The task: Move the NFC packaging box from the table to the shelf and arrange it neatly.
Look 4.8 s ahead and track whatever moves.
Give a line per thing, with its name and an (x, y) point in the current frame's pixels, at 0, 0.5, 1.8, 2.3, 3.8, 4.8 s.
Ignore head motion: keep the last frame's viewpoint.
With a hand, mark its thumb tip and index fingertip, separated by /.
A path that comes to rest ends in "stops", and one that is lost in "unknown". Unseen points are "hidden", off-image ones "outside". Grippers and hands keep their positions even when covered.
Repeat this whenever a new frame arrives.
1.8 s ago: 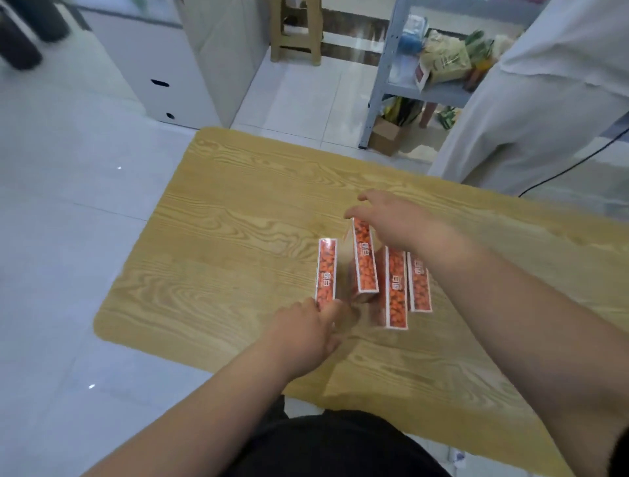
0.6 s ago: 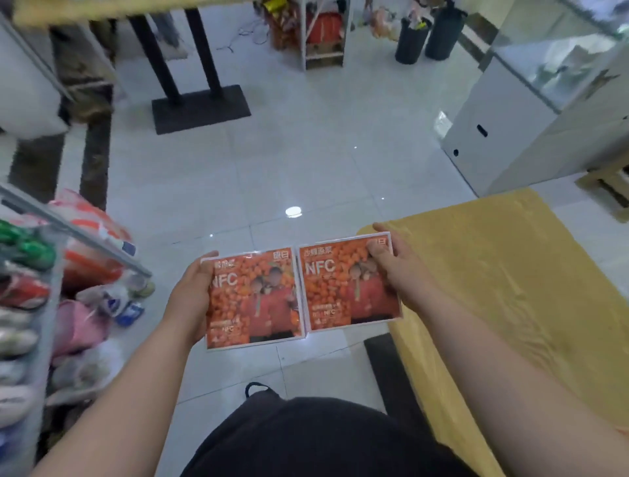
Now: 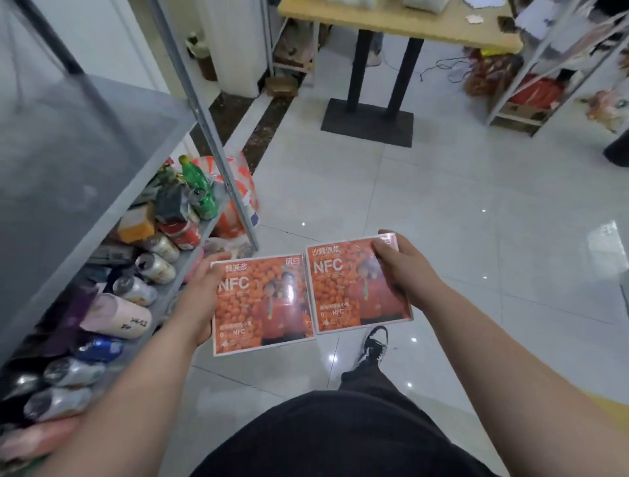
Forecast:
orange NFC box: (261, 304) (214, 195) outside outside outside outside
orange NFC box: (359, 283) (303, 102) outside outside outside outside
left hand: (220, 264)/(233, 254) (156, 167)/(165, 159) outside outside outside (124, 80)/(101, 52)
right hand: (375, 242)/(371, 241) (286, 88)/(282, 96) outside outside outside (163, 61)/(149, 55)

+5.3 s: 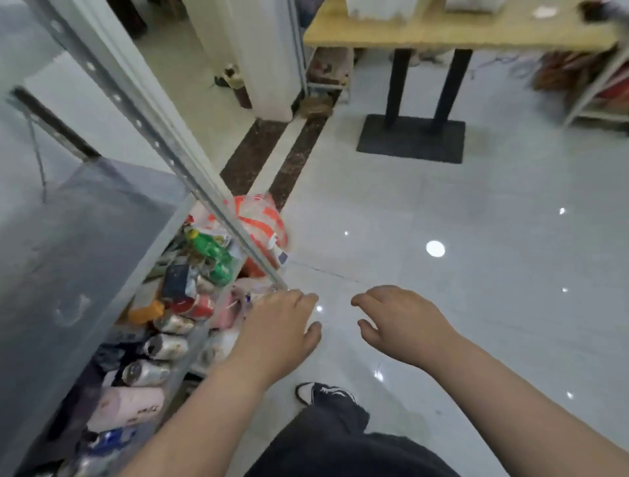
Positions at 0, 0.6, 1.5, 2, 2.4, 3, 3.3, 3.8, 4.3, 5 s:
orange NFC box: hidden hidden hidden hidden hidden hidden hidden hidden outside (405, 417)
orange NFC box: hidden hidden hidden hidden hidden hidden hidden outside outside (288, 416)
left hand: (316, 325)/(311, 308) outside/(532, 460) outside outside unknown
right hand: (361, 315)/(352, 296) outside outside unknown

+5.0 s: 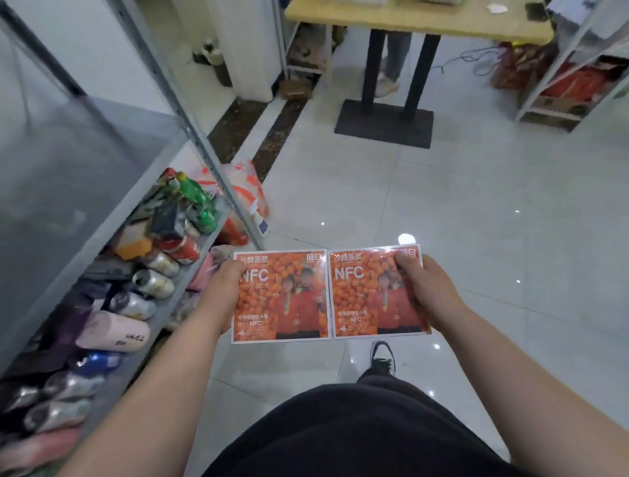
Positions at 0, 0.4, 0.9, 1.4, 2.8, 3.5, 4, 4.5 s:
orange NFC box: (378, 292) (322, 181) outside outside outside outside stops
orange NFC box: (281, 296) (235, 235) outside outside outside outside outside outside
left hand: (244, 264)/(257, 271) (172, 218)/(171, 198) outside outside outside outside outside outside
right hand: (398, 253)/(392, 265) (319, 139)/(317, 153) outside outside outside outside outside outside

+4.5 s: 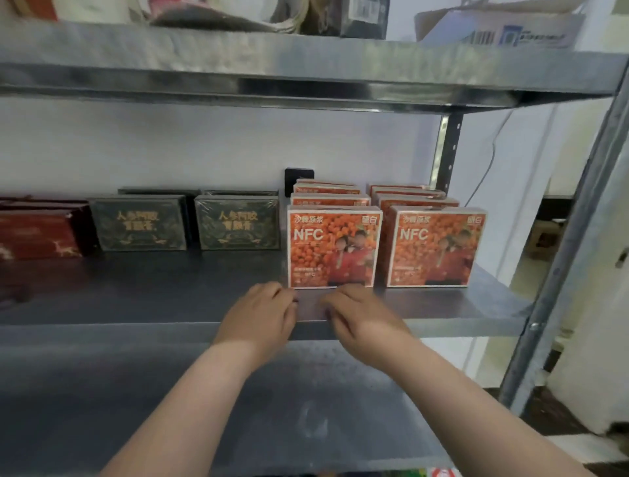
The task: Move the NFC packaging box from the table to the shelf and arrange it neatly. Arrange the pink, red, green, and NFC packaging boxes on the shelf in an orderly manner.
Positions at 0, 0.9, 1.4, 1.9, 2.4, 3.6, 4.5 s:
left hand: (293, 301)/(295, 298) outside outside outside outside outside outside
right hand: (334, 314)/(322, 305) outside outside outside outside outside outside

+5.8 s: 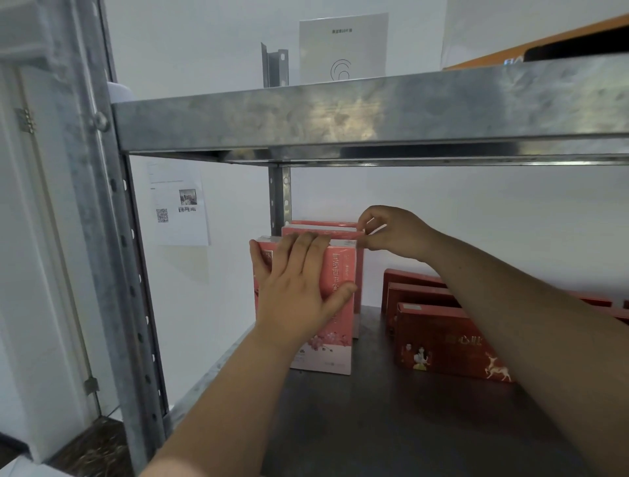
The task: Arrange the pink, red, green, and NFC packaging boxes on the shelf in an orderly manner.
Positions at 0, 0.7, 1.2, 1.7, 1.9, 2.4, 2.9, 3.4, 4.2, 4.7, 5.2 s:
left hand: (352, 278)/(322, 238) (335, 295)/(314, 253) (320, 381)/(314, 367) (317, 393)/(309, 376) stops
right hand: (354, 241)/(359, 232) (354, 234)/(347, 235) (330, 298)/(353, 252) (343, 293)/(360, 256) (344, 291)/(361, 255) (342, 290)/(360, 257) (325, 293)/(354, 273) (326, 293)/(352, 274) (324, 291)/(350, 270) (324, 292)/(342, 269) (322, 294)/(343, 272)

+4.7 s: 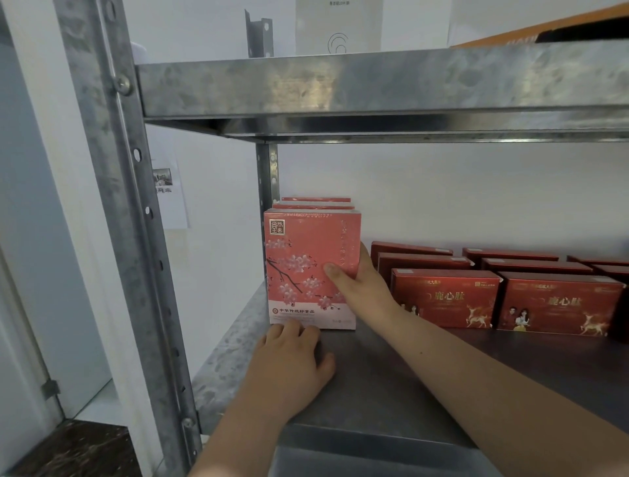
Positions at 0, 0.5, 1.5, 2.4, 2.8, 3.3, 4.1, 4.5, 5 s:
pink blossom box: (312, 269) (312, 270) (312, 241) stops
dark red deer box: (413, 249) (413, 249) (413, 249) (438, 247) (443, 243) (468, 240) (544, 232) stops
dark red deer box: (511, 254) (511, 254) (511, 254) (496, 255) (501, 252) (520, 247) (585, 233) stops
dark red deer box: (536, 266) (536, 266) (536, 266) (536, 266) (536, 266) (536, 266) (536, 266) (522, 269) (506, 267)
left hand: (330, 351)/(316, 341) (330, 352)/(314, 343) (440, 277)/(436, 270) (405, 248)/(414, 246) (400, 248)/(405, 244) (406, 248)/(410, 243) (414, 246)/(416, 234) (442, 267)/(442, 256) (424, 263)/(427, 253)
right hand: (327, 262)/(340, 241) (325, 264)/(340, 243) (481, 269)/(472, 267) (512, 257)/(490, 250) (503, 254)/(481, 249) (503, 254)/(481, 248) (500, 250)/(482, 239) (517, 271)/(498, 259) (501, 267)/(483, 254)

